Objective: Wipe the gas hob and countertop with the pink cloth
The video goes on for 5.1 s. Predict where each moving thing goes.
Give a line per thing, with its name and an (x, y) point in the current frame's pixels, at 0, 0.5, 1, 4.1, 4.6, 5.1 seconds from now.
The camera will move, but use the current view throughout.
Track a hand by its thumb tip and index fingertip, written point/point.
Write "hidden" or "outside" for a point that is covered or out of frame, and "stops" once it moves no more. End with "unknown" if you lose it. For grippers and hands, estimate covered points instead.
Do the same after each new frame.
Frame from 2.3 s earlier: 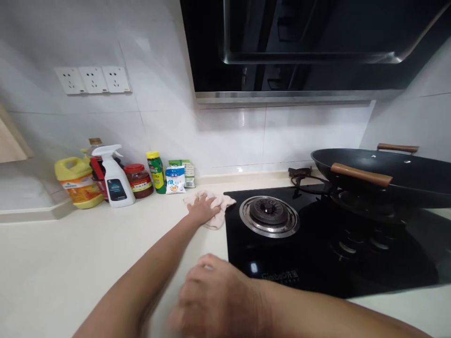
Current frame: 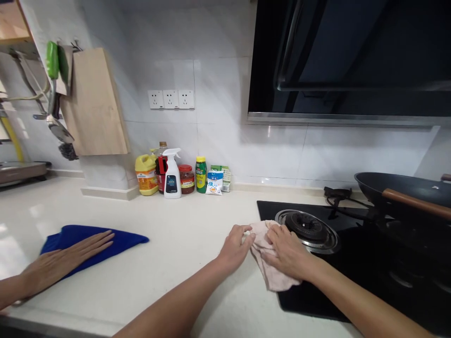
pink cloth: (271, 253) (267, 215) hidden hidden (288, 253) (262, 212)
left hand: (252, 235)/(253, 230) (260, 255)/(260, 243) (261, 266)/(261, 249) (265, 272)/(262, 259) (265, 274)/(263, 252) (267, 272)/(262, 255)
right hand: (264, 252)/(269, 244) (260, 210)/(264, 207) unknown

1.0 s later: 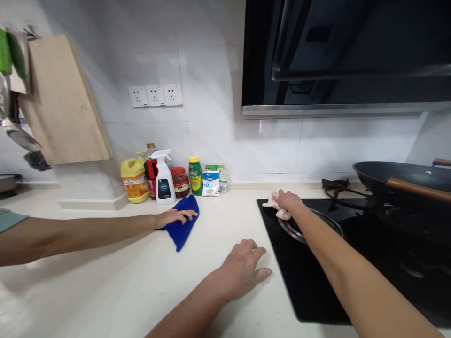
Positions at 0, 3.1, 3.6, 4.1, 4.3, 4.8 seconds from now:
pink cloth: hidden hidden (297, 255) (264, 211) (259, 210) (273, 273)
left hand: (270, 273)/(268, 254) (276, 280)/(270, 264) (276, 282)/(270, 256) (278, 280)/(269, 259) (274, 273)/(268, 253) (258, 246)/(254, 230)

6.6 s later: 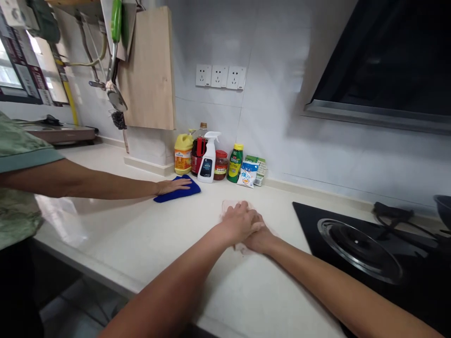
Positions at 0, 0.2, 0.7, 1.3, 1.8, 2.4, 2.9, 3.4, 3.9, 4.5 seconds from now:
pink cloth: (259, 229) (254, 266) (267, 287) (274, 208) (277, 220) (275, 286) (240, 258) (278, 328) outside outside
left hand: (263, 225)/(255, 218) (271, 231)/(265, 226) (278, 235)/(275, 241) (273, 244)/(266, 236) (270, 234)/(266, 221) (274, 228)/(266, 223) (259, 214)/(251, 214) (258, 228)/(251, 222) (324, 320)/(312, 295) (311, 328)/(300, 290)

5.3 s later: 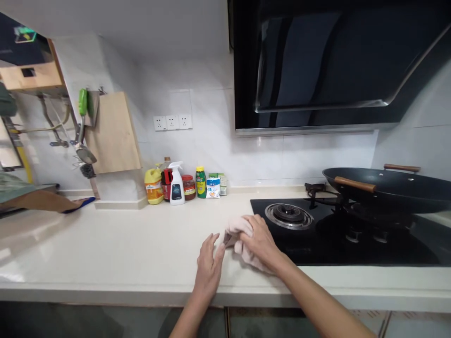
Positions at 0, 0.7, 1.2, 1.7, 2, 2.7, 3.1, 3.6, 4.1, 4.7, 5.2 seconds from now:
pink cloth: (243, 241) (252, 246) (208, 221) (206, 244) (256, 269) (163, 273) (267, 278) (292, 268) (283, 262) (319, 223) (288, 199)
left hand: (221, 245)/(220, 234) (262, 253)/(256, 230) (214, 216)/(207, 210) (214, 243)/(204, 233) (265, 275)/(255, 255) (166, 270)/(161, 258) (280, 296)/(269, 268) (302, 295)/(285, 243) (237, 247)/(233, 239) (237, 262)/(236, 251) unknown
right hand: (242, 237)/(238, 223) (263, 214)/(261, 222) (258, 220)/(258, 229) (246, 238)/(248, 246) (268, 233)/(268, 241) (338, 248)/(335, 245) (343, 243)/(338, 244) (301, 276)/(289, 250) (279, 246)/(277, 234) (317, 218)/(318, 210) (285, 195)/(287, 191)

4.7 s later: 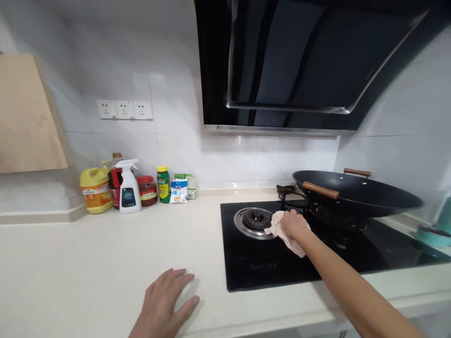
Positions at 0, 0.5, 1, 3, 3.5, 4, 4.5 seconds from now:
pink cloth: (287, 232) (259, 205) (231, 211) (380, 260) (364, 240) (342, 235) (319, 230)
right hand: (285, 227)/(286, 218) (257, 201)/(259, 197) (227, 217)/(226, 208) (363, 255)/(354, 246) (343, 219)/(342, 223) unknown

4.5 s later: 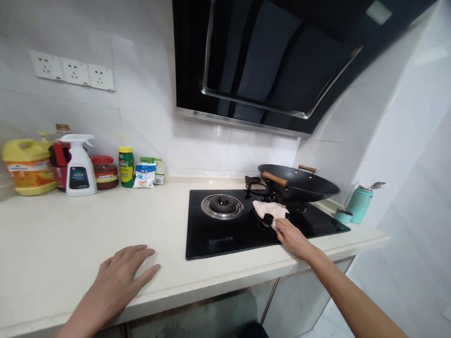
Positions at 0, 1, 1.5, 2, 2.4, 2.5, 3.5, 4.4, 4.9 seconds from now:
pink cloth: (270, 212) (252, 200) (245, 219) (227, 236) (169, 260) (166, 263) (191, 269) (251, 228) (253, 224)
left hand: (153, 267)/(152, 254) (153, 272)/(151, 258) (154, 268)/(153, 254) (154, 264)/(152, 251) (145, 259)/(148, 249) (144, 256)/(146, 240) (188, 298)/(198, 252) (261, 242)/(260, 229) (259, 241)/(261, 225)
right hand: (277, 230)/(274, 232) (246, 202)/(247, 198) (236, 229)/(240, 217) (216, 249)/(224, 238) (144, 287)/(158, 264) (140, 292)/(155, 266) (209, 285)/(199, 264) (348, 212)/(361, 213) unknown

